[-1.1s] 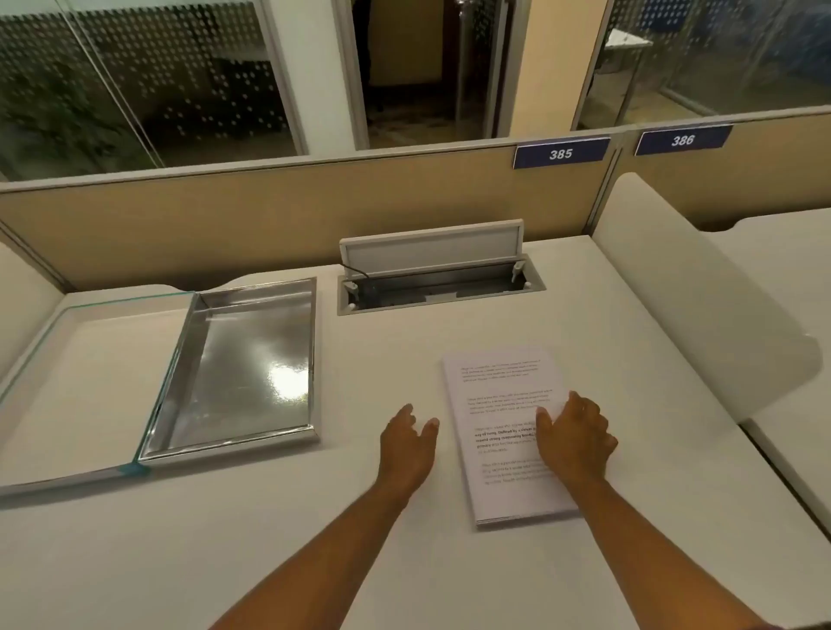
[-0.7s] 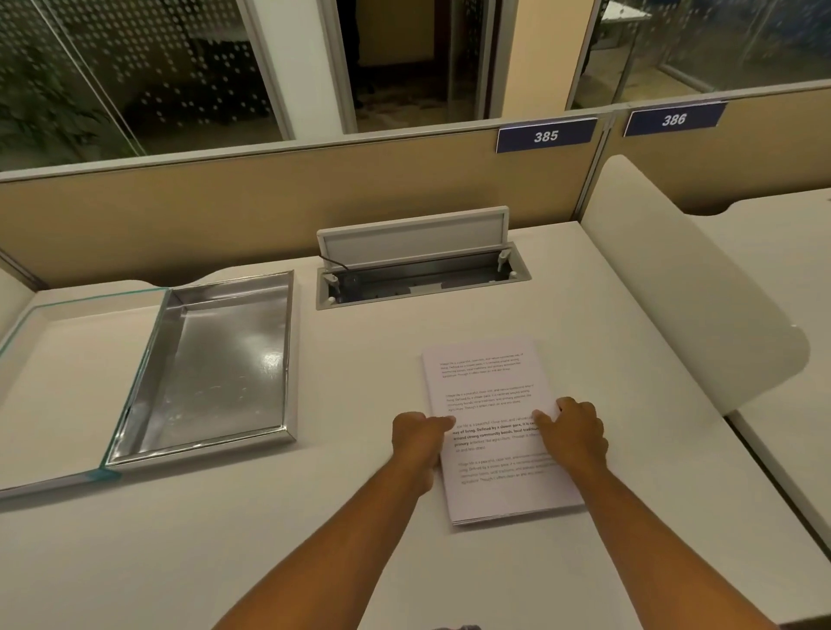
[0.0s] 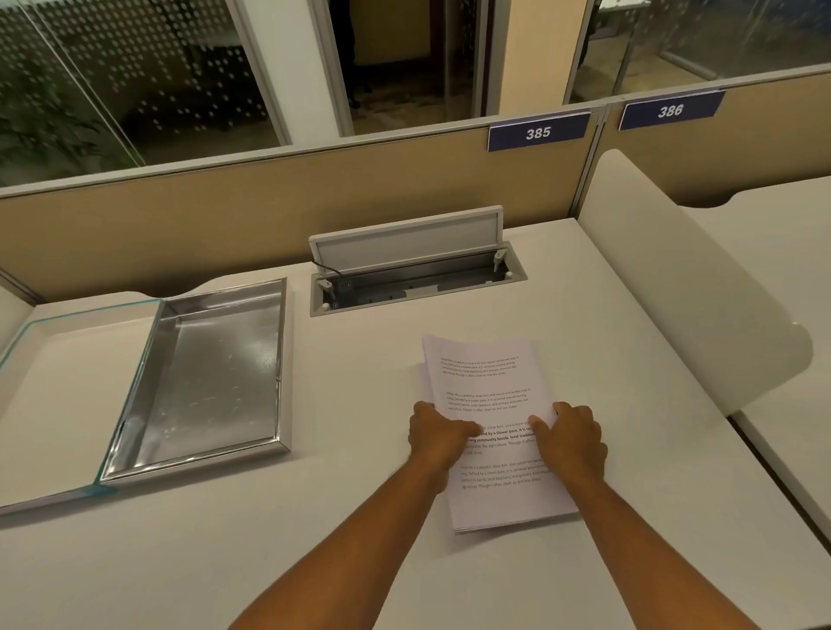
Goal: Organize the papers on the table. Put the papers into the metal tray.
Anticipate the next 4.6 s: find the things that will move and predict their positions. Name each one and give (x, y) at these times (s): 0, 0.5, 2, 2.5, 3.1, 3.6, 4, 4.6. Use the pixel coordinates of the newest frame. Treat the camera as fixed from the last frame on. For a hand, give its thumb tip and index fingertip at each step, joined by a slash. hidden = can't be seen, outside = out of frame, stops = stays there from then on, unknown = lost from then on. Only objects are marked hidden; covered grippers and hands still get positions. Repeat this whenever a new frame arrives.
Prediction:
stack of printed papers: (496, 431) (493, 433) (328, 424) (303, 432) (331, 430) (238, 438) (168, 384) (171, 372)
left hand: (481, 428)/(449, 412) (451, 409)/(446, 406) (277, 440)/(271, 416) (250, 410)/(251, 379) (285, 460)/(291, 433) (195, 444)/(214, 436) (141, 396)/(159, 390) (164, 383)/(176, 379)
right hand: (534, 418)/(557, 414) (535, 418)/(556, 416) (419, 424)/(403, 408) (394, 408)/(409, 366) (418, 443)/(406, 431) (332, 414)/(327, 424) (253, 364)/(257, 380) (235, 360)/(246, 347)

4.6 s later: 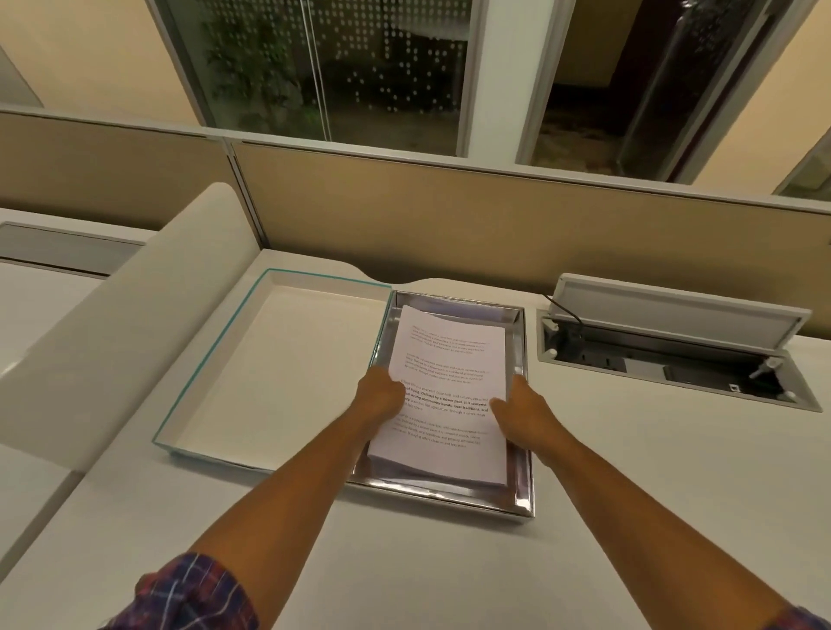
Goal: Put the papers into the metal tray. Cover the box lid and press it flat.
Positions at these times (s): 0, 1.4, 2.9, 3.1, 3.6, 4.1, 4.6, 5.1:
stack of printed papers: (444, 394) (460, 429) (460, 429) (460, 429) hidden hidden hidden hidden
teal and white box lid: (283, 368) (283, 368) (427, 332) (444, 358) (447, 379) (444, 387) (447, 390) (439, 392)
left hand: (395, 385)/(398, 380) (277, 448)/(212, 449) (409, 443)/(404, 379) (428, 463)/(439, 407) (406, 509)/(445, 454) (400, 514)/(430, 465) (442, 472)/(427, 421) (453, 344)/(429, 308)
right hand: (490, 396)/(495, 381) (493, 510)/(485, 466) (474, 495)/(489, 448) (529, 476)/(541, 436) (547, 473)/(534, 463) (528, 485)/(526, 474) (511, 467)/(538, 441) (458, 424)/(490, 382)

